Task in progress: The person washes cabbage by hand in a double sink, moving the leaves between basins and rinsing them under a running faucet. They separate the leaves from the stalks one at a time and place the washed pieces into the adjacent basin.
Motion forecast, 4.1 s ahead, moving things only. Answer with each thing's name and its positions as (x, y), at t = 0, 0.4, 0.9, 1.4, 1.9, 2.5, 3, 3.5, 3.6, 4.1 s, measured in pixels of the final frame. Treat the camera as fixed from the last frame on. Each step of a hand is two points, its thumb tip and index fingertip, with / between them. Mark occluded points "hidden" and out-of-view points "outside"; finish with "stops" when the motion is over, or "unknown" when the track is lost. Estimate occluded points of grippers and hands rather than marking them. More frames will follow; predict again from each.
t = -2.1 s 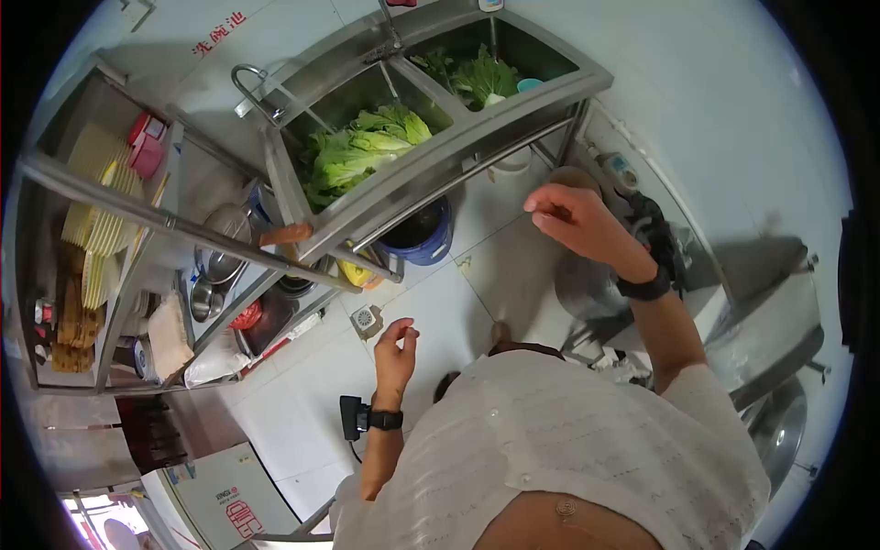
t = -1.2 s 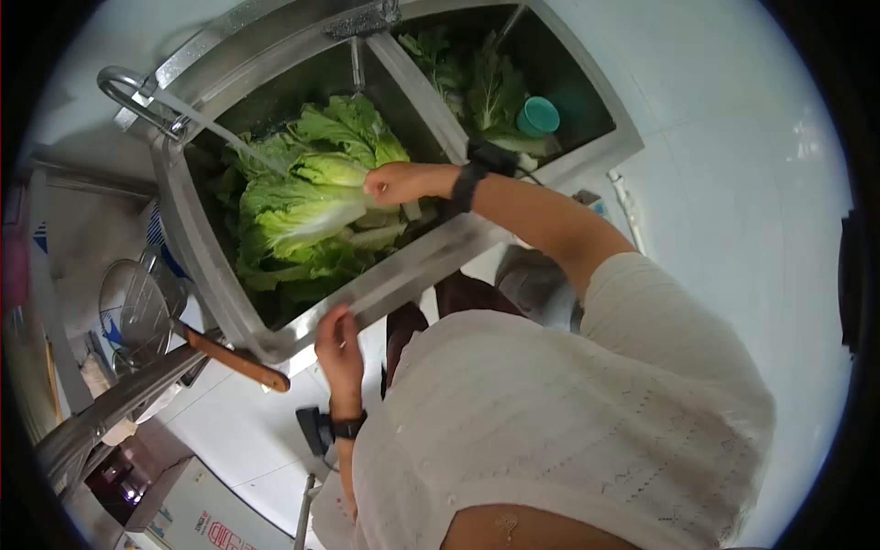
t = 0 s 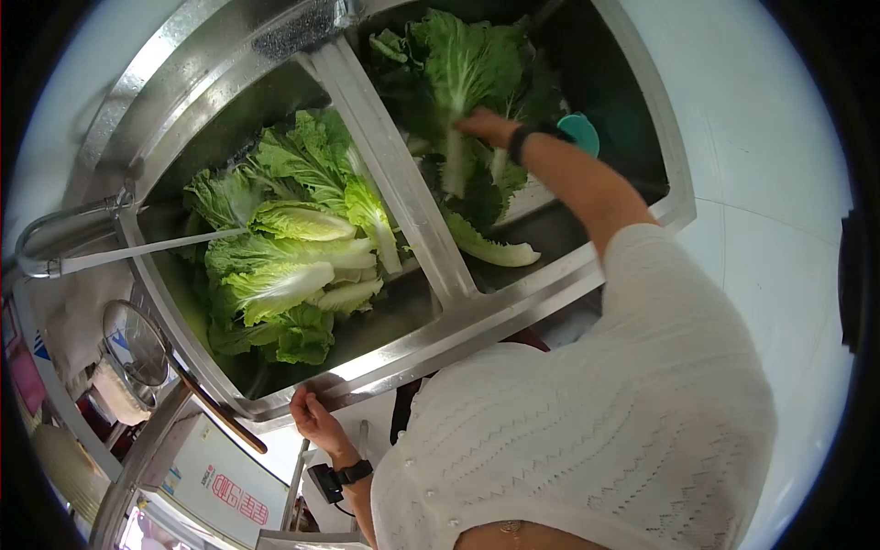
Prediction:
bunch of large cabbage leaves: (465, 85) (464, 96) (517, 101) (403, 162) (251, 262) (251, 262) (251, 262) (251, 262) (251, 262) hidden
bunch of long green cabbage leaves: hidden hidden hidden hidden (451, 124) (454, 93) (516, 68) (319, 109) (274, 156) (269, 253)
left hand: (308, 398)/(304, 390) (308, 396)/(303, 387) (307, 395)/(302, 385) (304, 391)/(304, 384) (304, 391)/(299, 381) (302, 385)/(299, 377) (305, 389)/(300, 378) (307, 390)/(306, 382) (303, 388)/(300, 380) (305, 379)/(298, 374)
right hand: (454, 123)/(466, 114) (458, 144)/(468, 140) (496, 138)/(509, 141) (412, 324)/(394, 264) (486, 149)/(495, 125) (466, 82)/(463, 55) (540, 76)/(535, 71) (286, 310)/(281, 242) (253, 342)/(260, 287) (598, 133)/(593, 128)

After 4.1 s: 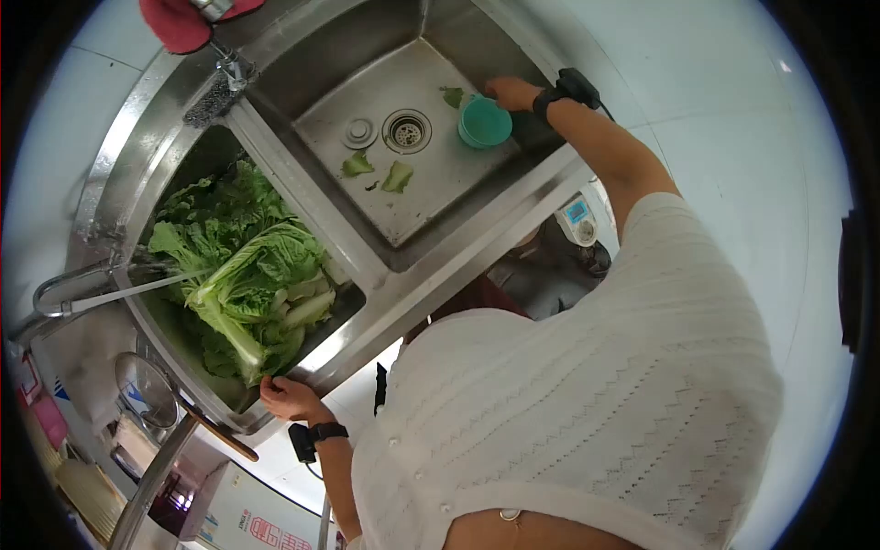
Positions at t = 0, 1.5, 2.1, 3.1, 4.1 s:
teal plastic scoop: (484, 122) outside stops
right hand: (492, 101)/(487, 99) outside unknown

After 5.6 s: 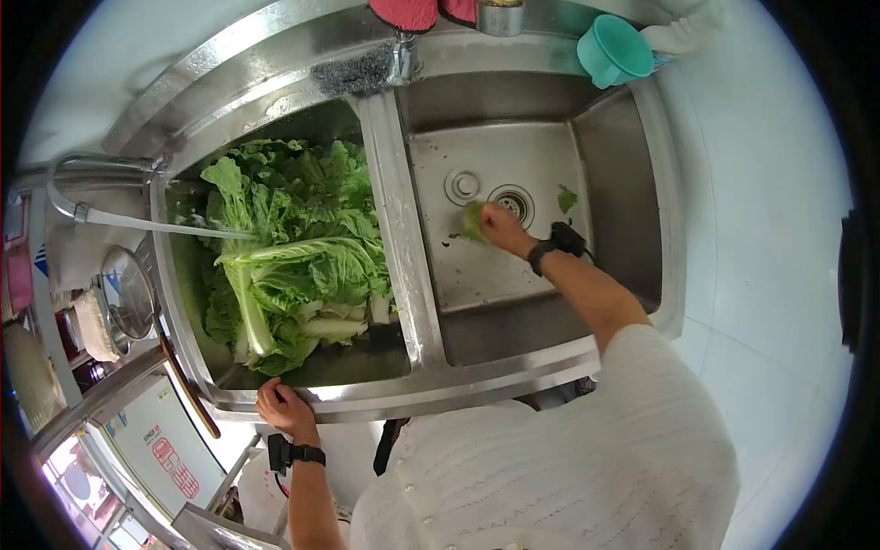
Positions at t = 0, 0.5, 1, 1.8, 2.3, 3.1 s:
metal drain stopper: (463, 186) (463, 186) (505, 208) (517, 209) (510, 210) hidden
right hand: (486, 220)/(484, 216) (484, 187)/(472, 169) (501, 216)/(494, 206) (519, 213)/(524, 200) (510, 216)/(513, 204) (398, 91)/(380, 43)

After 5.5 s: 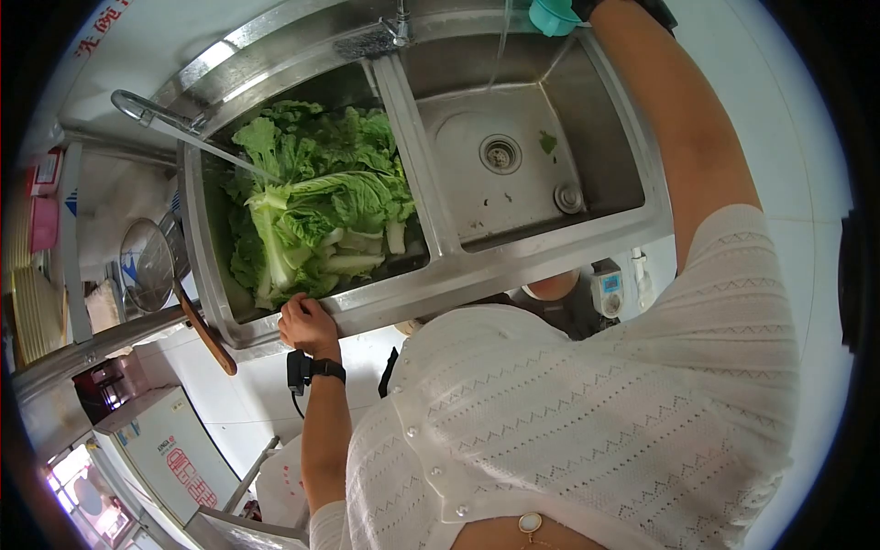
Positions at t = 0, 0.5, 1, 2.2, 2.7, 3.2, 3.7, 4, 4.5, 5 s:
metal drain stopper: (568, 198) (568, 198) (568, 198) (568, 198) (568, 198) (568, 198) (567, 199) (558, 193) (503, 155) (495, 153)

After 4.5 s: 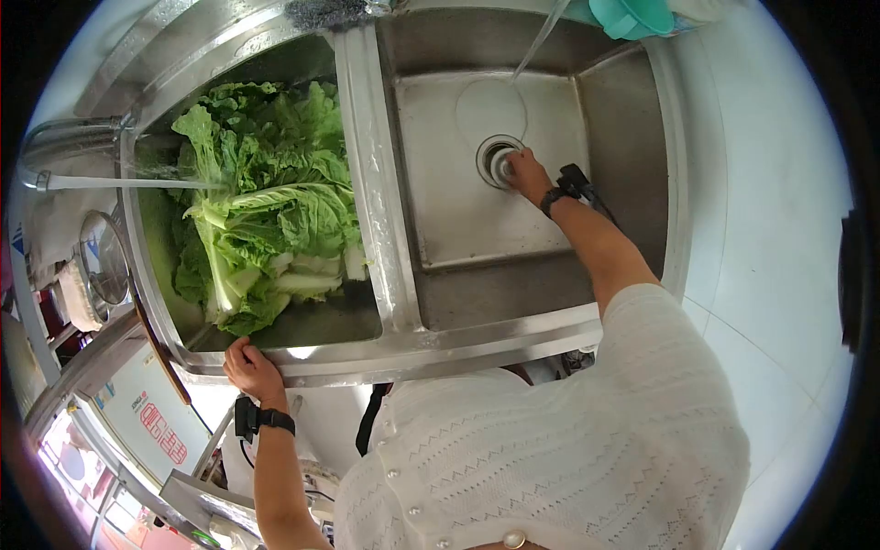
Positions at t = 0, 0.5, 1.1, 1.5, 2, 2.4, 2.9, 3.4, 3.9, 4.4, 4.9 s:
long dark green cabbage leaf: hidden hidden (278, 189) (229, 196) (217, 183) (231, 227) (234, 229) (250, 236) (254, 188) (189, 177) (227, 156)
left hand: (246, 349)/(246, 341) (246, 350)/(245, 344) (215, 216)/(211, 198) (174, 205)/(174, 210) (173, 195)/(173, 188) (138, 174)/(132, 162) (130, 143)/(135, 134) (133, 131)/(130, 121) (265, 237)/(260, 205) (144, 198)/(156, 192) (170, 199)/(178, 194)
right hand: (513, 179)/(512, 161) (495, 174)/(498, 150) (339, 288)/(325, 278) (207, 297)/(207, 280) (205, 237)/(201, 202) (214, 242)/(218, 221) (207, 245)/(220, 226) (216, 250)/(230, 237) (238, 267)/(254, 253) (153, 193)/(165, 174) (213, 154)/(221, 156)

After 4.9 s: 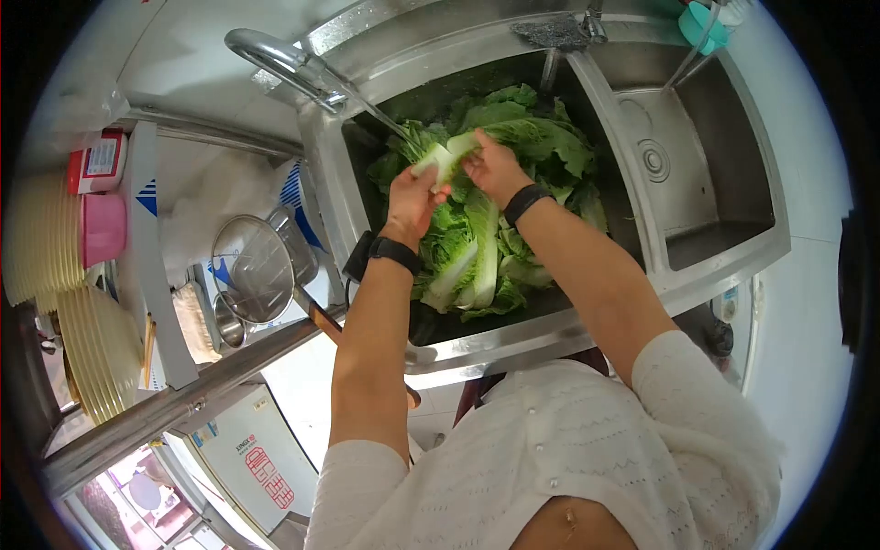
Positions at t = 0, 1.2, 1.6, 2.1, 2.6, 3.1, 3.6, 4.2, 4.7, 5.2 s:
long dark green cabbage leaf: (478, 140) (466, 154) (473, 172) (433, 149) (442, 150) (754, 111) (655, 134) stops
pale green cabbage leaf: hidden hidden (446, 271) (447, 259) (449, 248) (477, 203) (477, 159) (454, 144) (415, 156) (434, 173)
left hand: (433, 166)/(437, 165) (415, 134)/(412, 129) (403, 164)/(411, 161) (422, 225)/(431, 213) (428, 226)/(423, 218) (486, 259)/(470, 241) (453, 177)/(467, 185) (462, 190)/(468, 184) (437, 193)/(448, 204) (433, 163)/(438, 168)
right hand: (473, 133)/(468, 141) (522, 217)/(519, 202) (495, 189)/(492, 193) (427, 132)/(401, 151) (419, 146)/(425, 151) (816, 180)/(797, 153) (620, 176)/(620, 163) (462, 181)/(473, 182) (426, 185)/(444, 177) (442, 192)/(441, 202)

